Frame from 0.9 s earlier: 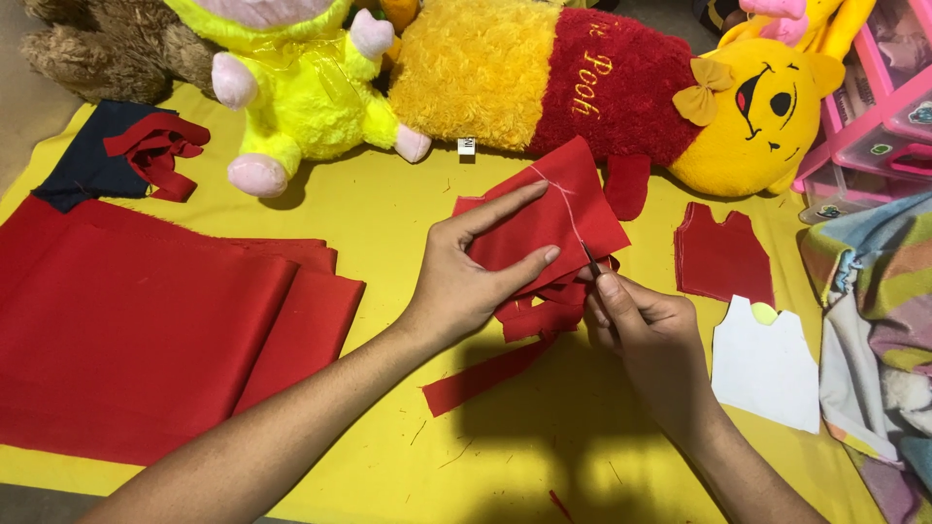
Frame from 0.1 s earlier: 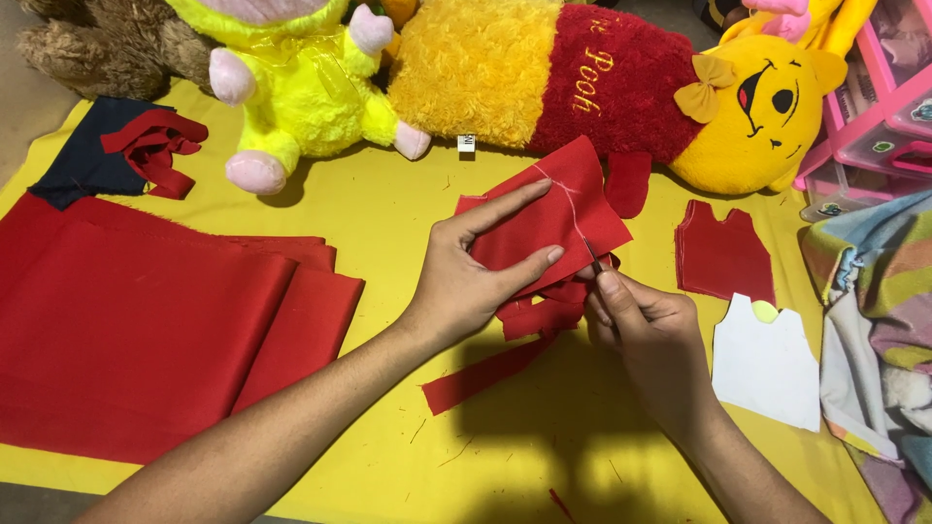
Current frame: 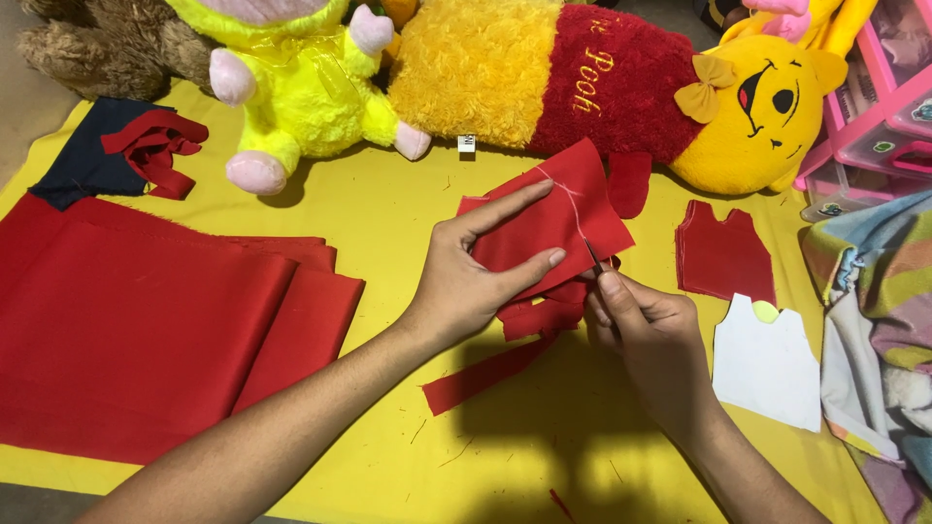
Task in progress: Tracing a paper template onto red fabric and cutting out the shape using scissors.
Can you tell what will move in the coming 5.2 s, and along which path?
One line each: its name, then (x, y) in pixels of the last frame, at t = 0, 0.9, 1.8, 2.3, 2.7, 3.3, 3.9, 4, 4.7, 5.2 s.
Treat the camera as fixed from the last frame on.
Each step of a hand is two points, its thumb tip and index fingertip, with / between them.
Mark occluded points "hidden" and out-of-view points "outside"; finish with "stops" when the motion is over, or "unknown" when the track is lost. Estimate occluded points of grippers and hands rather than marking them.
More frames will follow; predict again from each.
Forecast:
red fabric piece with chalk outline: (548, 218) (553, 231) (558, 232) (565, 241) (566, 238) (567, 241) (570, 249) stops
left hand: (559, 258)/(550, 185) (566, 268)/(558, 192) (568, 266)/(558, 189) (573, 276)/(566, 199) (574, 275)/(567, 198) (576, 277)/(569, 201) (577, 286)/(578, 213) (574, 285)/(578, 212) (582, 291)/(585, 218) (581, 290)/(582, 215)
right hand: (600, 274)/(582, 321) (599, 271)/(596, 335) (600, 270)/(599, 338) (608, 268)/(603, 329) (609, 269)/(599, 328) (609, 269)/(604, 331) (611, 272)/(606, 336) (612, 271)/(605, 336) (617, 272)/(604, 335) (618, 267)/(607, 329)

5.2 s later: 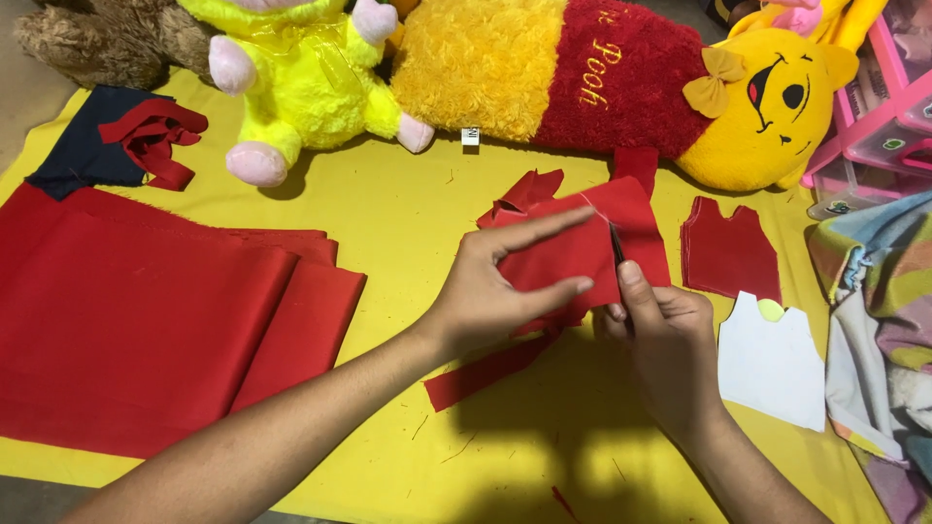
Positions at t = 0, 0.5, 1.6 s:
red fabric piece with chalk outline: (581, 249) (540, 231) (557, 258)
small black scissors: (620, 258) (622, 290) (609, 270)
left hand: (588, 286)/(590, 210) (557, 249)/(561, 182) (565, 286)/(584, 197)
right hand: (625, 264)/(613, 326) (631, 271)/(592, 268) (613, 263)/(604, 323)

